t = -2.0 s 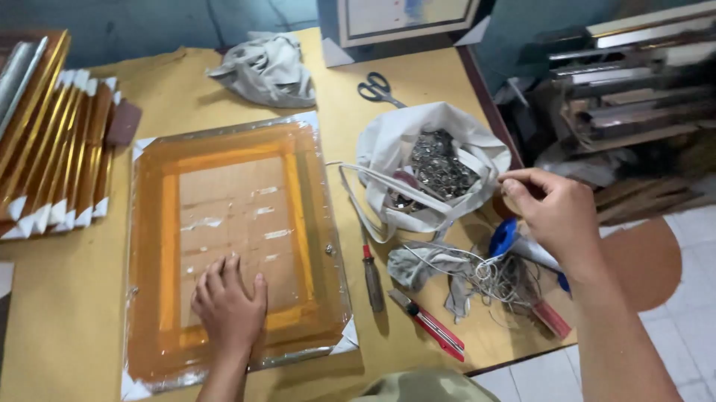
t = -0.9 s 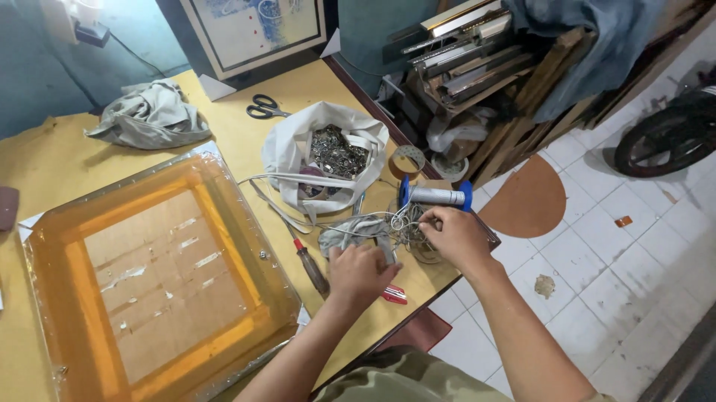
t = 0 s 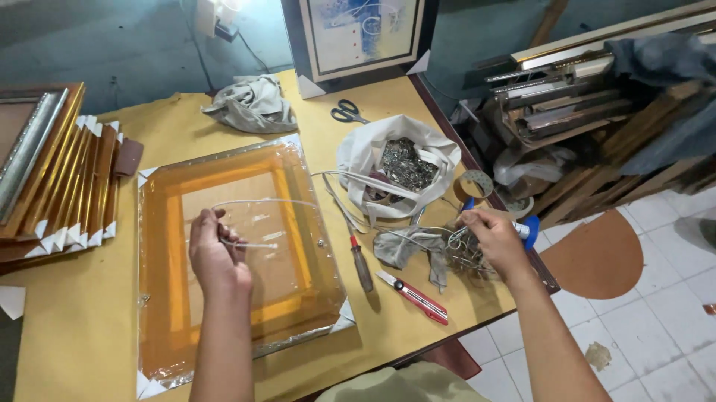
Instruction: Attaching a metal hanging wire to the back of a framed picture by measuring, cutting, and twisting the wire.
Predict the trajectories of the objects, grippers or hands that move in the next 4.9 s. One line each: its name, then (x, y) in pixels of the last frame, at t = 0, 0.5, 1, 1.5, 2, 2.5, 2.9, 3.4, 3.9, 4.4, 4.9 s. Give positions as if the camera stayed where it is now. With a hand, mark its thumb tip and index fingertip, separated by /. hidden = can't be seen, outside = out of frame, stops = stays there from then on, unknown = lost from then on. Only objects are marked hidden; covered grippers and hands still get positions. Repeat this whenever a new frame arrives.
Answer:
length of silver hanging wire: (315, 208) (426, 229) (450, 246) (455, 248) (454, 231) (360, 212) (342, 220) (330, 241) (313, 257) (299, 264) (246, 297)
left hand: (209, 213)/(218, 214) (372, 190)/(385, 190) (429, 262)/(428, 245) (445, 264)/(446, 253) (451, 237)/(460, 237) (273, 176)/(283, 174) (203, 214)/(204, 210) (158, 261)/(162, 258) (145, 262)/(135, 270) (289, 282)/(291, 273) (223, 317)/(230, 299)
right hand: (460, 209)/(455, 214) (468, 254)/(468, 250) (454, 277)/(467, 276) (456, 271)/(466, 278) (452, 236)/(467, 217) (452, 245)/(448, 244) (508, 217)/(501, 224) (527, 208)/(523, 221) (540, 209)/(530, 217) (293, 259)/(290, 252) (247, 288)/(242, 290)

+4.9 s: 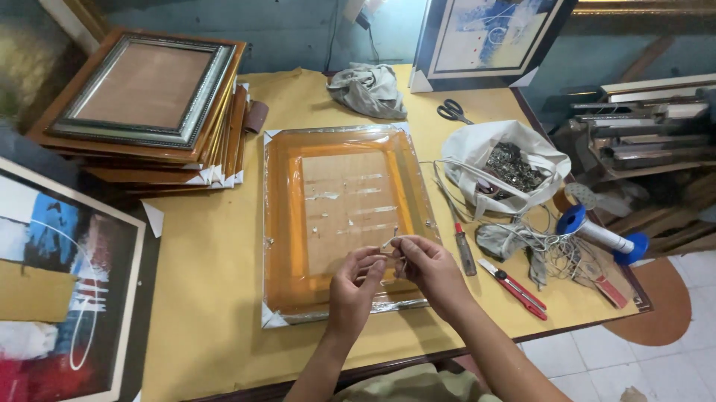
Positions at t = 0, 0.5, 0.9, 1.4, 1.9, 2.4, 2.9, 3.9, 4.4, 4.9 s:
length of silver hanging wire: (388, 252) (382, 287) (393, 279) (387, 288) (371, 284) (385, 264) (398, 262) (380, 264) stops
left hand: (383, 262)/(381, 250) (375, 264)/(362, 246) (394, 267)/(381, 246) (370, 261)/(359, 253) (326, 260)/(324, 251) (273, 259)/(279, 252) (278, 275)/(268, 260) (305, 269)/(299, 255) (296, 270)/(301, 264) (291, 271)/(301, 264)
right hand: (403, 242)/(391, 245) (378, 281)/(378, 259) (393, 263)/(389, 253) (377, 251)/(386, 259) (334, 261)/(343, 260) (320, 273)/(322, 264) (344, 263)/(342, 254) (314, 258)/(311, 252) (312, 270)/(309, 257) (306, 270)/(306, 262)

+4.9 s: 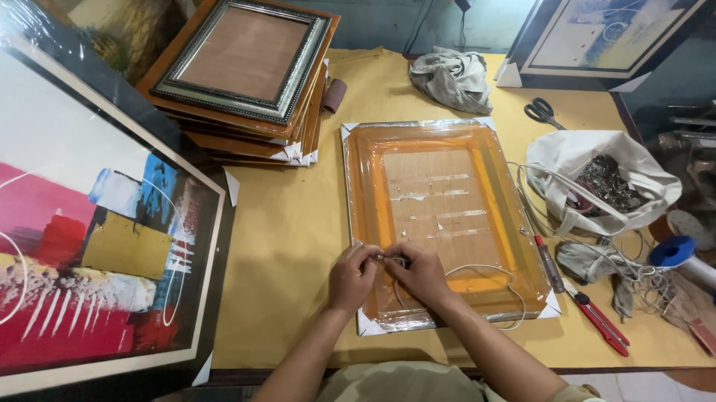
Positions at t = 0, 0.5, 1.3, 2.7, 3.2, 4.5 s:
left hand: (369, 260)/(381, 255) (381, 261)/(382, 256) (379, 259)/(381, 254) (373, 254)/(375, 250) (359, 248)/(358, 245) (359, 250)/(356, 245)
right hand: (384, 261)/(384, 253) (384, 264)/(384, 255) (382, 263)/(382, 254) (384, 262)/(386, 254) (375, 248)/(376, 243) (365, 249)/(369, 246)

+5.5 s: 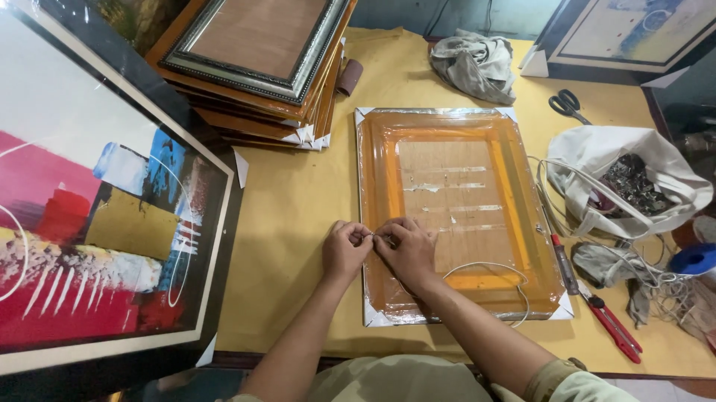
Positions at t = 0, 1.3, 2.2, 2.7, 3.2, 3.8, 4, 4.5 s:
left hand: (369, 239)/(367, 237) (369, 233)/(370, 241) (367, 230)/(365, 241) (369, 233)/(367, 237) (366, 238)/(369, 230) (365, 237)/(370, 232) (365, 236)/(369, 231) (354, 225)/(357, 224)
right hand: (375, 240)/(378, 238) (377, 242)/(378, 244) (376, 240)/(377, 236) (373, 243)/(377, 242) (377, 242)/(385, 242) (372, 240)/(376, 235) (372, 242)/(378, 237) (381, 256)/(376, 243)

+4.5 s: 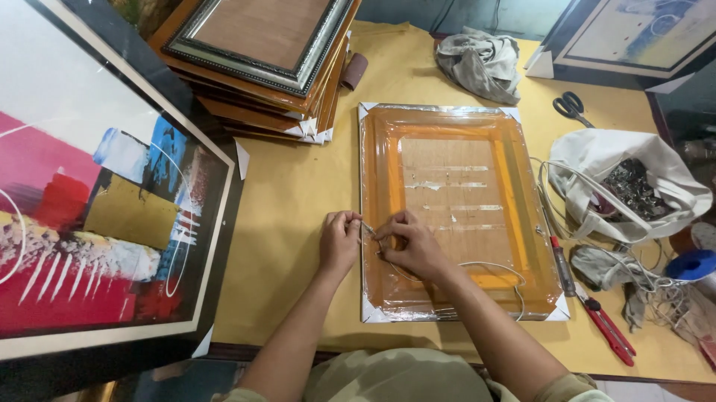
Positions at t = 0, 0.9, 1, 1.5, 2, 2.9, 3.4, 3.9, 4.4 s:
left hand: (355, 221)/(357, 220) (363, 229)/(364, 228) (364, 233)/(367, 225) (372, 235)/(370, 233) (366, 227)/(363, 229) (370, 237)/(367, 227) (369, 237)/(365, 228) (369, 236)/(367, 230) (369, 235)/(373, 223)
right hand: (381, 253)/(377, 239) (388, 229)/(385, 218) (384, 228)/(379, 219) (375, 241)/(375, 226) (377, 245)/(378, 237) (378, 238)/(379, 233) stops

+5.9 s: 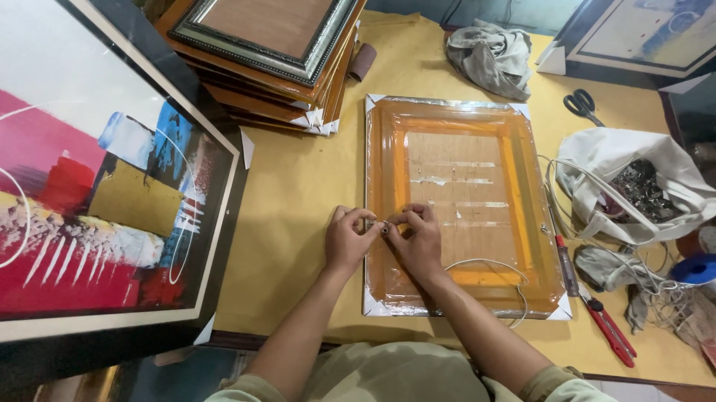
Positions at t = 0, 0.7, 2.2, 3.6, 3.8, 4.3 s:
left hand: (380, 226)/(372, 220) (372, 230)/(370, 225) (372, 231)/(373, 221) (374, 224)/(370, 235) (375, 221)/(370, 232) (373, 223)/(372, 228)
right hand: (390, 228)/(393, 225) (383, 232)/(385, 228) (380, 227)/(382, 227) (377, 234)/(378, 229) stops

